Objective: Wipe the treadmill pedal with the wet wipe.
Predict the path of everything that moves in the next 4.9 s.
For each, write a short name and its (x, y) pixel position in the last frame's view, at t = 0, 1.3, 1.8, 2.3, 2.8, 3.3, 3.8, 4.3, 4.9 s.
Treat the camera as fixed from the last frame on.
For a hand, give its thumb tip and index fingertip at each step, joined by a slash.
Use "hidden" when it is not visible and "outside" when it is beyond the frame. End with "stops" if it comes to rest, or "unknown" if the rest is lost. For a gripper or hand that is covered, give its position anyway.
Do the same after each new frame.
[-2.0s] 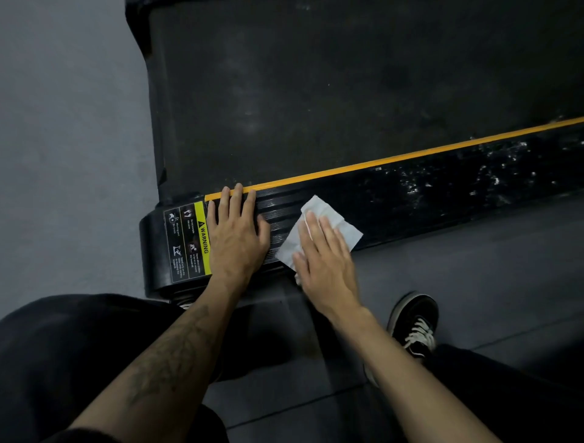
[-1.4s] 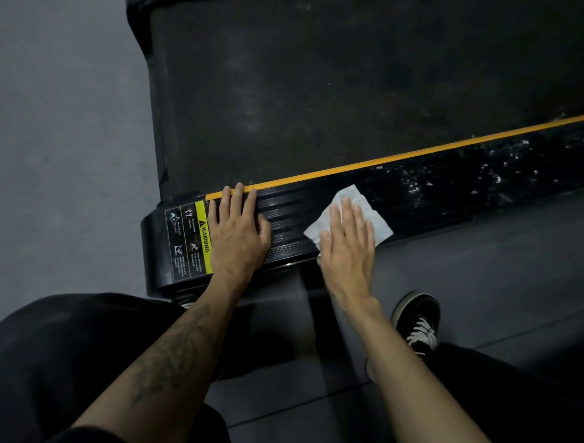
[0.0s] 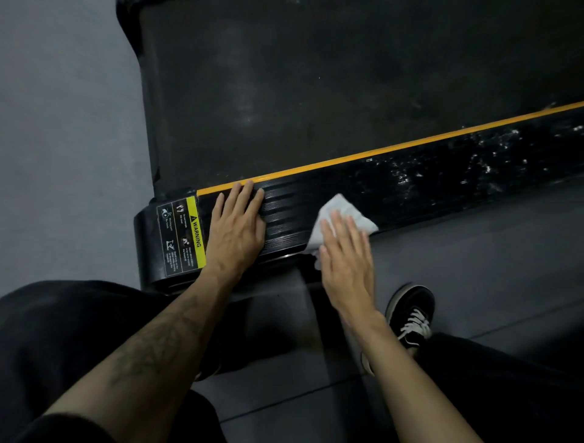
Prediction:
white wet wipe: (339, 226) (345, 221) (373, 213) (357, 215) (365, 216) (376, 209) (358, 209) (364, 203) (354, 199)
left hand: (259, 215)/(256, 190) (306, 204)/(300, 178) (310, 200)/(300, 173) (323, 208)/(308, 176) (319, 244)/(303, 196) (324, 242)/(304, 194) (325, 241)/(309, 191) stops
right hand: (327, 247)/(329, 219) (331, 247)/(329, 218) (360, 231)/(363, 204) (340, 236)/(342, 208) (355, 237)/(349, 211) (361, 224)/(366, 199) (342, 224)/(341, 200) (351, 217)/(346, 194) (334, 215)/(337, 190)

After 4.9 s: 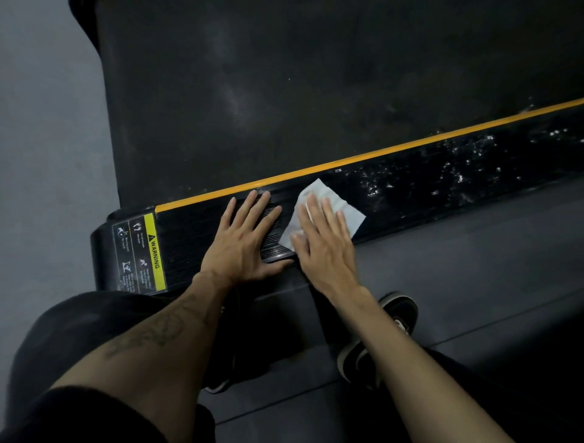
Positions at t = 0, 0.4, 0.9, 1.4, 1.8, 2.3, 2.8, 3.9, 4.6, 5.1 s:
white wet wipe: (321, 214) (323, 214) (344, 200) (315, 205) (320, 195) (336, 187) (316, 185) (330, 177) (348, 179) (327, 189)
right hand: (300, 231)/(304, 203) (304, 235)/(307, 205) (321, 203)/(333, 179) (296, 222)/(298, 197) (304, 212)/(301, 187) (318, 194)/(323, 168) (287, 200)/(292, 176) (303, 187)/(309, 165) (319, 190)/(334, 169) (299, 209)/(311, 182)

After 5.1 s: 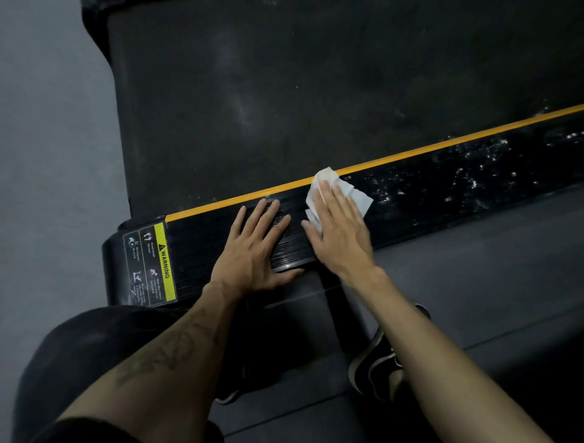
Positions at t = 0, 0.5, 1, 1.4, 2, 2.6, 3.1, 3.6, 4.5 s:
white wet wipe: (337, 196) (362, 189) (351, 195) (361, 193) (360, 196) (371, 187) (363, 184) (356, 189) (376, 187)
left hand: (300, 267)/(284, 213) (301, 267)/(284, 213) (301, 267)/(284, 213) (301, 267)/(284, 213) (313, 264)/(288, 212) (336, 255)/(306, 198) stops
right hand: (309, 218)/(320, 189) (337, 198)/(352, 178) (316, 209)/(338, 186) (332, 212)/(343, 186) (325, 211)/(337, 187) (347, 201)/(351, 181) (341, 202)/(348, 178) (344, 210)/(346, 185) (354, 199)/(369, 179)

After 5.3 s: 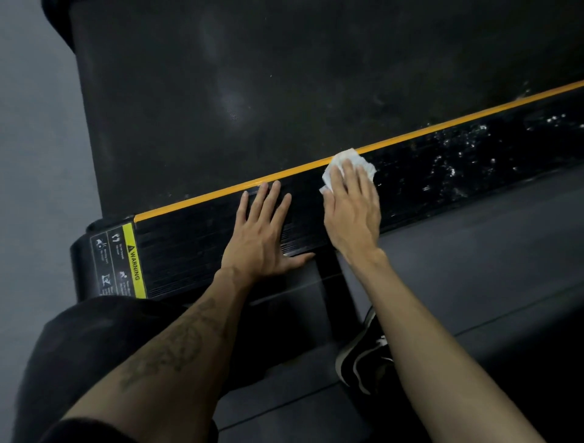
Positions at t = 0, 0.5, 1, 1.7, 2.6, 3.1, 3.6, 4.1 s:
white wet wipe: (349, 174) (335, 177) (359, 168) (346, 175) (353, 185) (349, 186) (361, 182) (351, 191)
right hand: (328, 189)/(338, 168) (318, 194)/(322, 177) (342, 185)/(345, 169) (332, 195)/(336, 176) (325, 199)/(346, 178) (331, 200)/(348, 180) (330, 191)/(353, 177) (337, 196)/(353, 179)

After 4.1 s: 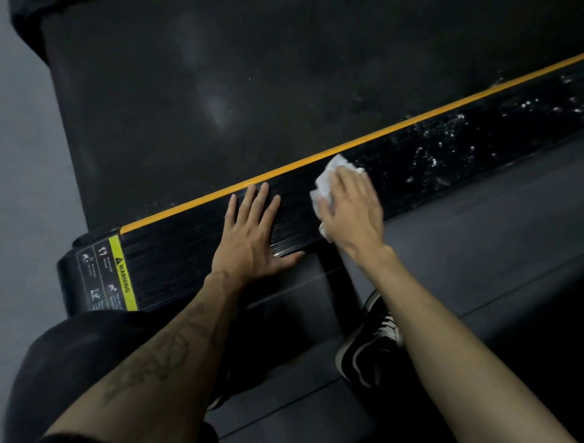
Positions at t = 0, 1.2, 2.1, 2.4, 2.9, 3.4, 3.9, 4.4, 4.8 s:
white wet wipe: (336, 187) (344, 193) (361, 185) (346, 186) (348, 187) (335, 205) (341, 189) (344, 207) (344, 205)
left hand: (302, 251)/(273, 194) (301, 251)/(273, 194) (302, 250)/(274, 194) (303, 251)/(275, 194) (302, 251)/(274, 194) (302, 251)/(274, 195) (302, 251)/(274, 195) (302, 245)/(275, 194) (291, 210)/(285, 189)
right hand: (322, 193)/(337, 175) (319, 204)/(336, 183) (345, 200)/(355, 178) (333, 204)/(341, 181) (328, 203)/(342, 182) (313, 224)/(320, 197) (324, 207)/(336, 181) (325, 225)/(339, 192) (330, 218)/(344, 190)

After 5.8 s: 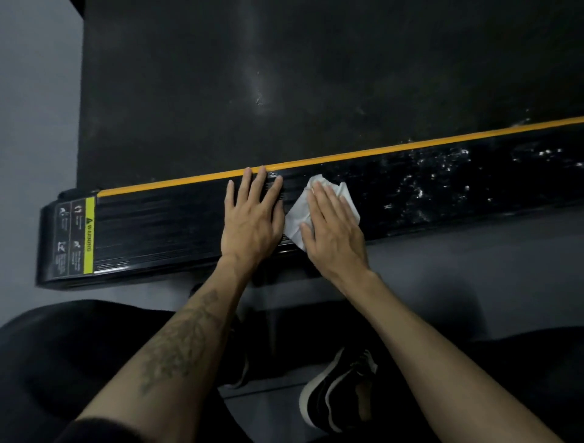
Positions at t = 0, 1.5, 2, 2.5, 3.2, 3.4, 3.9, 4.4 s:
white wet wipe: (320, 209) (321, 204) (325, 213) (329, 229) (339, 227) (316, 230) (348, 227) (358, 226)
left hand: (278, 202)/(274, 178) (275, 202)/(277, 176) (278, 202)/(277, 177) (279, 201)/(277, 177) (279, 201)/(277, 176) (280, 202)/(277, 177) (294, 201)/(284, 176) (300, 196)/(287, 174)
right hand: (306, 217)/(315, 187) (312, 212)/(320, 185) (312, 222)/(326, 194) (319, 238)/(337, 208) (329, 243)/(352, 212) (304, 259)/(309, 223) (344, 245)/(353, 212) (349, 240)/(369, 210)

